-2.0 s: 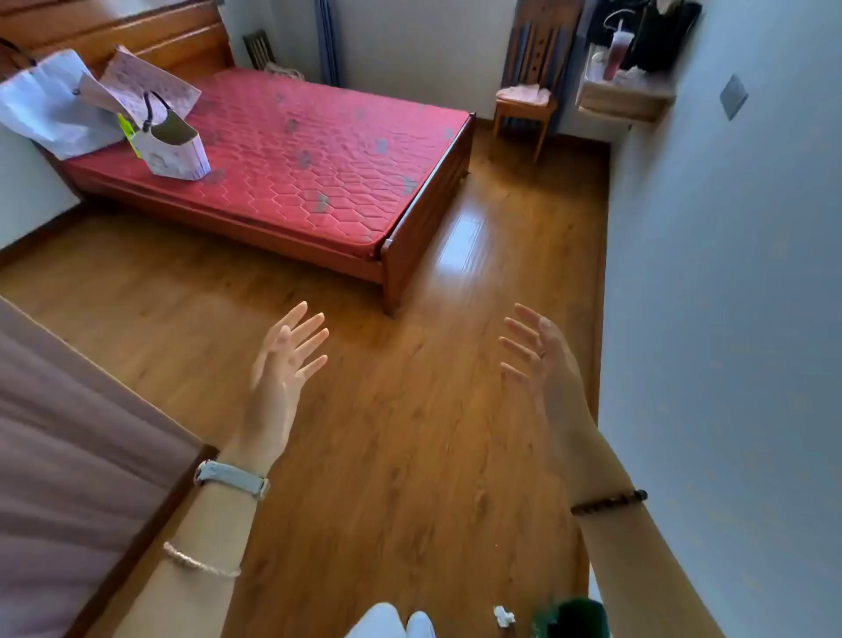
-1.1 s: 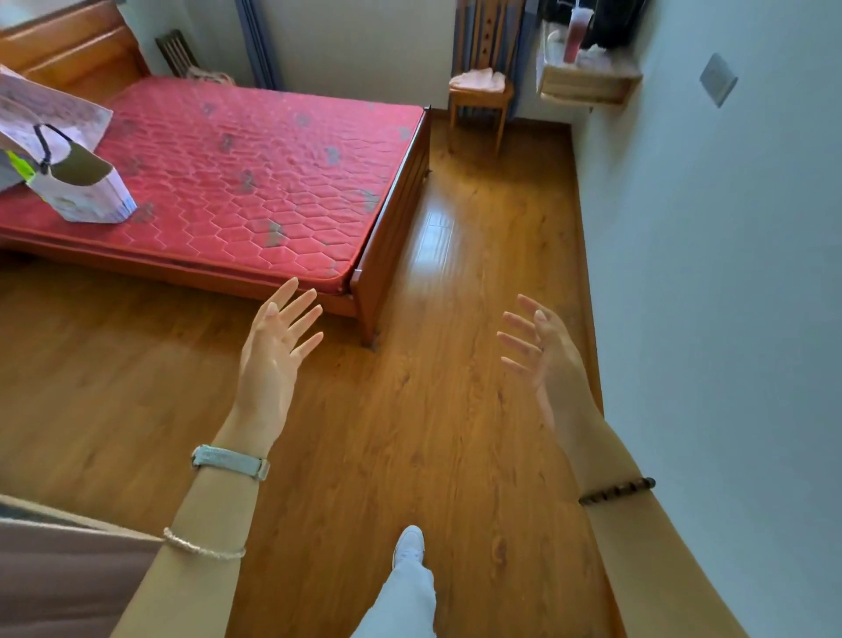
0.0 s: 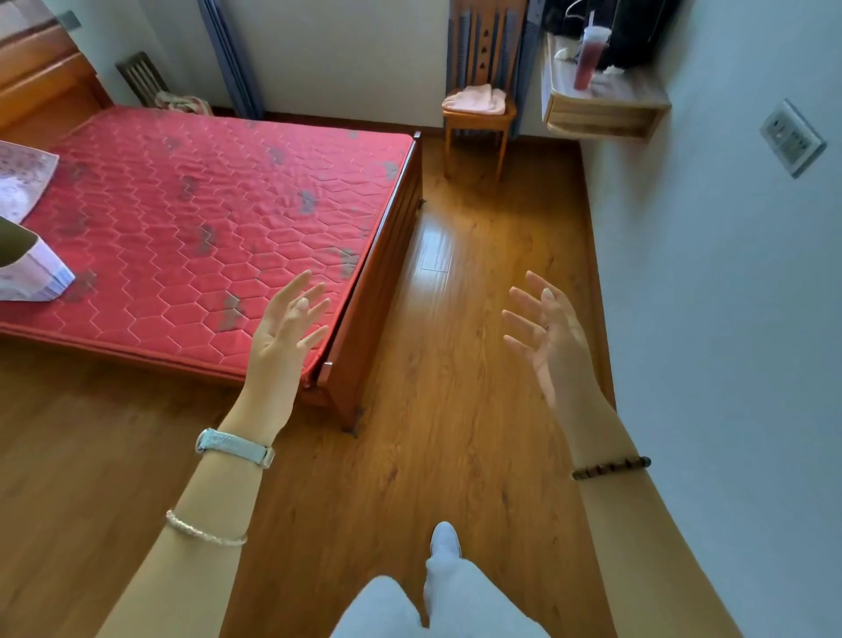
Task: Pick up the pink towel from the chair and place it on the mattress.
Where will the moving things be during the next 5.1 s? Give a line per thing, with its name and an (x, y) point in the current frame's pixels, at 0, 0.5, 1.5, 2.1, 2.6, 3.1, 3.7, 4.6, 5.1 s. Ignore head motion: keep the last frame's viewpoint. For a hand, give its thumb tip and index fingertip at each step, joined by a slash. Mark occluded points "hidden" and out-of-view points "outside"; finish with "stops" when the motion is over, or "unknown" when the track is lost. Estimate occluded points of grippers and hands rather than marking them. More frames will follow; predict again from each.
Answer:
left hand: (305, 295)/(312, 271) (344, 203)/(350, 189) (366, 65)/(367, 68) (395, 40)/(399, 29) (410, 17)/(413, 13) outside outside (445, 16)/(444, 21) (444, 51)/(443, 55)
right hand: (542, 289)/(526, 272) (542, 203)/(527, 197) (495, 74)/(492, 73) (510, 34)/(507, 35) (507, 17)/(506, 19) outside outside (502, 15)/(501, 21) (499, 49)/(499, 57)

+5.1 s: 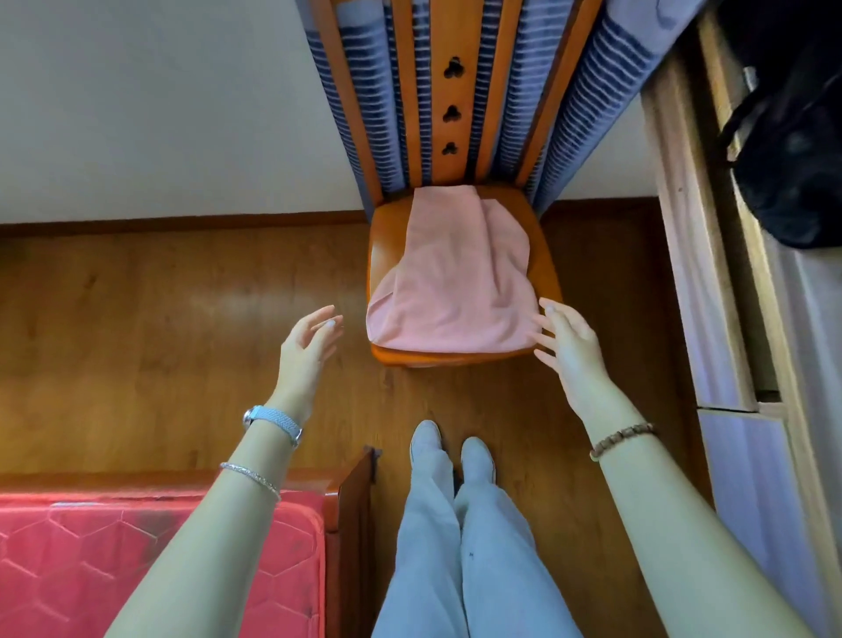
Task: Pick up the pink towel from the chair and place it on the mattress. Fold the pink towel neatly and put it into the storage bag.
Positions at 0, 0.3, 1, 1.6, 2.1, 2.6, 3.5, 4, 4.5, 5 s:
pink towel: (453, 274) (453, 274) (454, 274) (457, 276) (420, 256) (229, 280) outside outside outside outside
left hand: (335, 322)/(337, 309) (369, 313)/(370, 306) (408, 309)/(402, 311) (377, 266)/(376, 274) (263, 206)/(268, 218) (2, 344)/(13, 351) outside outside outside outside
right hand: (550, 308)/(543, 301) (547, 306)/(542, 302) (524, 305)/(528, 306) (544, 259)/(541, 266) (540, 147)/(530, 156) (288, 111)/(289, 141) outside outside outside outside

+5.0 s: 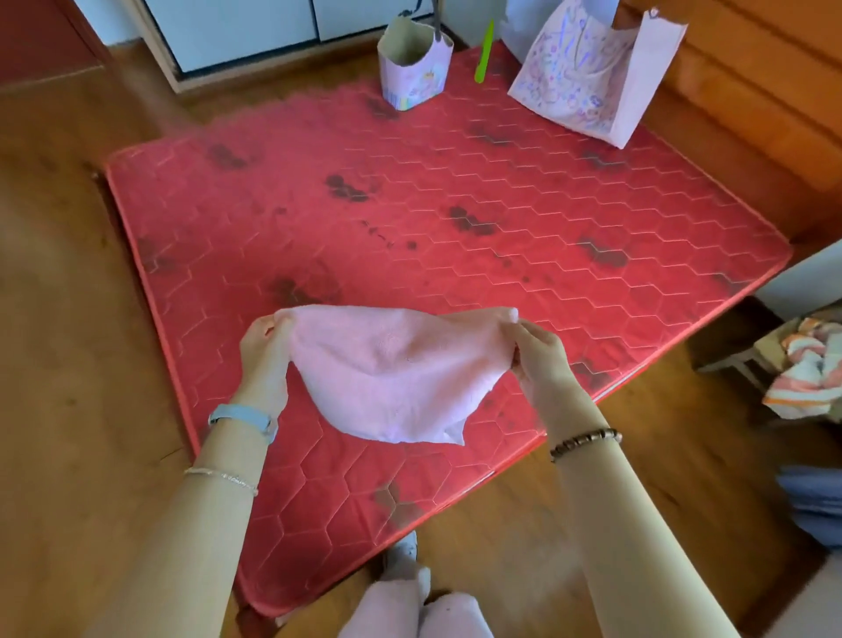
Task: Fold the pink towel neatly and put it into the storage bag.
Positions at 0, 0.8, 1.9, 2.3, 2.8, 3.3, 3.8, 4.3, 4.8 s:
pink towel: (399, 370) (371, 388) (389, 428) (389, 428) (383, 424) (385, 430) (379, 410) (368, 391) (367, 390)
left hand: (293, 319)/(294, 317) (301, 431)/(301, 432) (318, 402)/(305, 399) (308, 401)/(307, 405) (294, 408)/(293, 410) (295, 407)/(294, 409) (291, 385)/(291, 392) (291, 383)/(284, 383) (312, 414)/(311, 432)
right hand: (503, 332)/(494, 334) (442, 363)/(434, 362) (417, 353)/(424, 350) (412, 354)/(421, 351) (404, 338)/(411, 345) (400, 346)/(399, 343) (390, 325)/(389, 322) (397, 327)/(403, 318) (421, 364)/(420, 366)

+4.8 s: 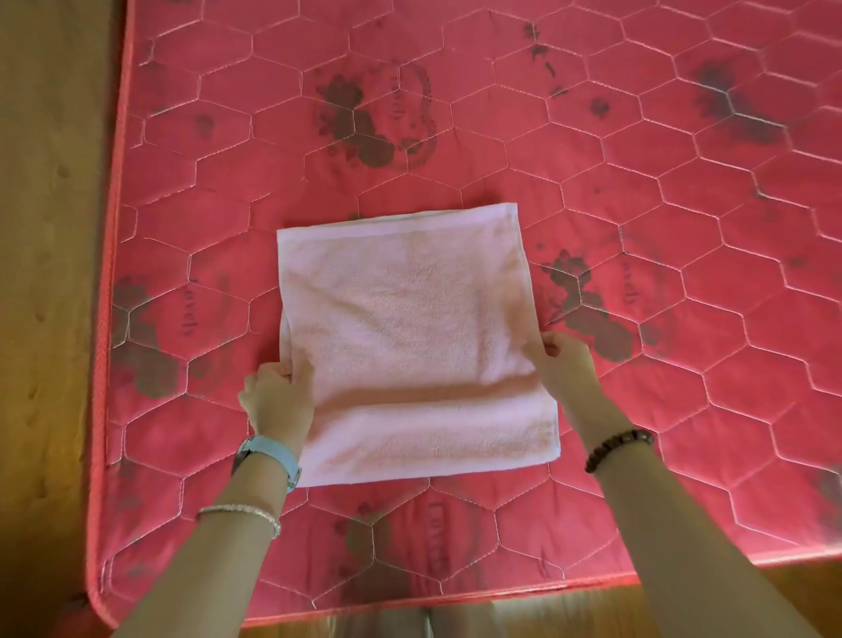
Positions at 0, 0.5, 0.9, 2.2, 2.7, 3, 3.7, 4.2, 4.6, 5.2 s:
left hand: (304, 347)/(295, 370) (274, 363)/(274, 376) (290, 404)/(292, 436) (352, 440)/(337, 391) (368, 396)/(350, 348) (409, 341)/(399, 306) (384, 302)/(377, 260) (359, 264)/(322, 222) (329, 249)/(304, 215) (304, 243)/(292, 231)
right hand: (528, 344)/(524, 347) (525, 345)/(525, 347) (526, 382)/(526, 388) (473, 424)/(487, 377) (454, 387)/(464, 340) (428, 336)/(432, 297) (422, 296)/(421, 257) (455, 247)/(468, 209) (484, 235)/(488, 204) (506, 232)/(500, 223)

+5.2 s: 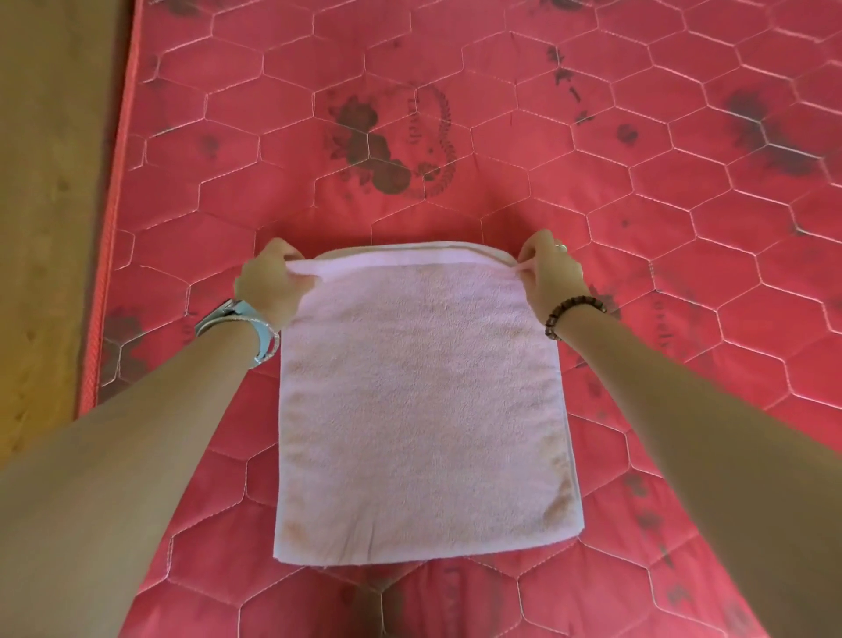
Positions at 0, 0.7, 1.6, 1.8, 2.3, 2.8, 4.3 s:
pink towel: (424, 401) (424, 443) (425, 451) (425, 452) (424, 445) (423, 441) (422, 434)
left hand: (312, 275)/(299, 261) (279, 419)/(288, 401) (300, 398)/(298, 357) (300, 410)/(297, 363) (293, 399)/(289, 356) (295, 384)/(283, 347) (341, 384)/(304, 334)
right hand: (530, 268)/(523, 257) (563, 407)/(556, 384) (549, 397)/(544, 348) (554, 410)/(548, 349) (552, 398)/(553, 341) (558, 374)/(570, 323) (504, 369)/(533, 306)

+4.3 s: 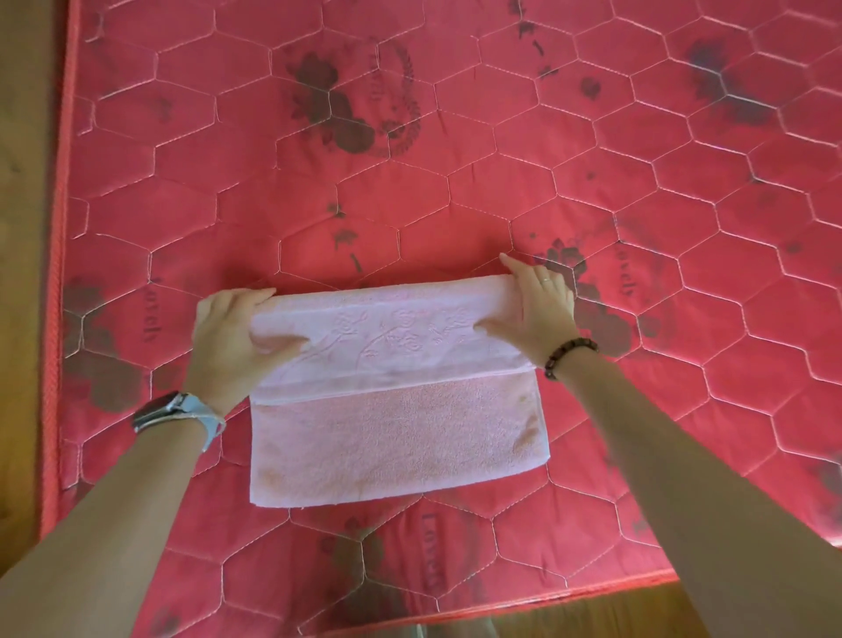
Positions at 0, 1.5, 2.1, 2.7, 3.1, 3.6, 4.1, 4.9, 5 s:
pink towel: (396, 388) (398, 457) (395, 454) (395, 454) (395, 454) (395, 451) (394, 457) (451, 453) (458, 452)
left hand: (313, 343)/(274, 297) (301, 508)/(332, 455) (362, 466)/(346, 416) (276, 470)/(255, 417) (356, 456)/(341, 409) (269, 462)/(229, 435) (275, 476)/(271, 470) (459, 515)/(421, 447) (488, 525)/(452, 441)
right hand: (475, 322)/(502, 259) (480, 455)/(468, 414) (419, 452)/(427, 399) (483, 430)/(497, 380) (443, 438)/(455, 388) (506, 422)/(528, 373) (379, 487)/(392, 430) (456, 417)/(421, 439) (488, 411)/(451, 438)

